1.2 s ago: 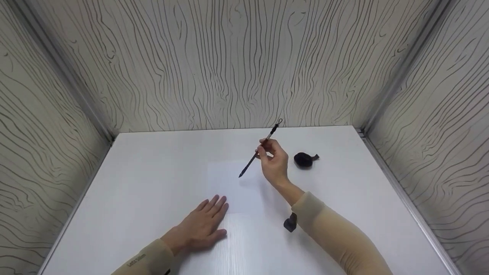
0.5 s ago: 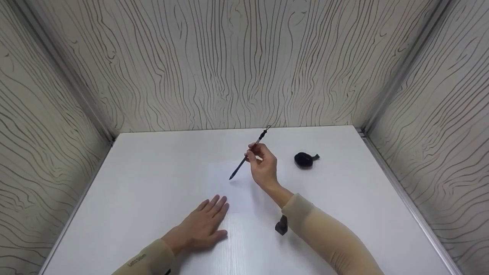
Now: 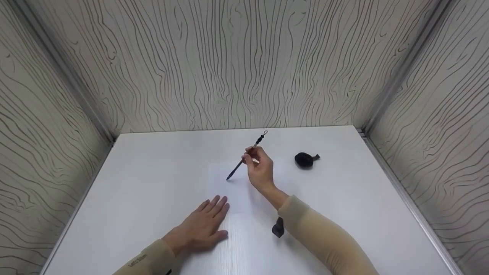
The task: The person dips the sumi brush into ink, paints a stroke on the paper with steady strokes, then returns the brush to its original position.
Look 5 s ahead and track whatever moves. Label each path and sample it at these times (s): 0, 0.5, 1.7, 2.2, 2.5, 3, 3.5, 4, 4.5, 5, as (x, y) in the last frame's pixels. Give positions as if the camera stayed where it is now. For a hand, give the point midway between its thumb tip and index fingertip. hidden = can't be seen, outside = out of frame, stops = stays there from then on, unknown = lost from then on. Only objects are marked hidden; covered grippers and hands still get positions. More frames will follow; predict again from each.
black sumi brush: (245, 157) (242, 159) (246, 159) (249, 159) (251, 159) (258, 157) (266, 157) (270, 156) (274, 157) (276, 156)
right hand: (250, 159) (247, 161) (249, 163) (254, 162) (256, 161) (262, 161) (269, 160) (274, 160) (278, 161) (281, 159)

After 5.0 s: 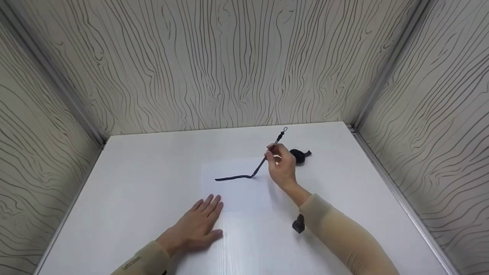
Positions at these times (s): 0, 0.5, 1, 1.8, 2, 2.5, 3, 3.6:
black sumi brush: (268, 154) (276, 148) (295, 143) (312, 140) (314, 142) (310, 156) (311, 164) (310, 171)
right hand: (273, 156) (281, 150) (299, 146) (316, 145) (317, 148) (315, 164) (314, 176) (314, 184)

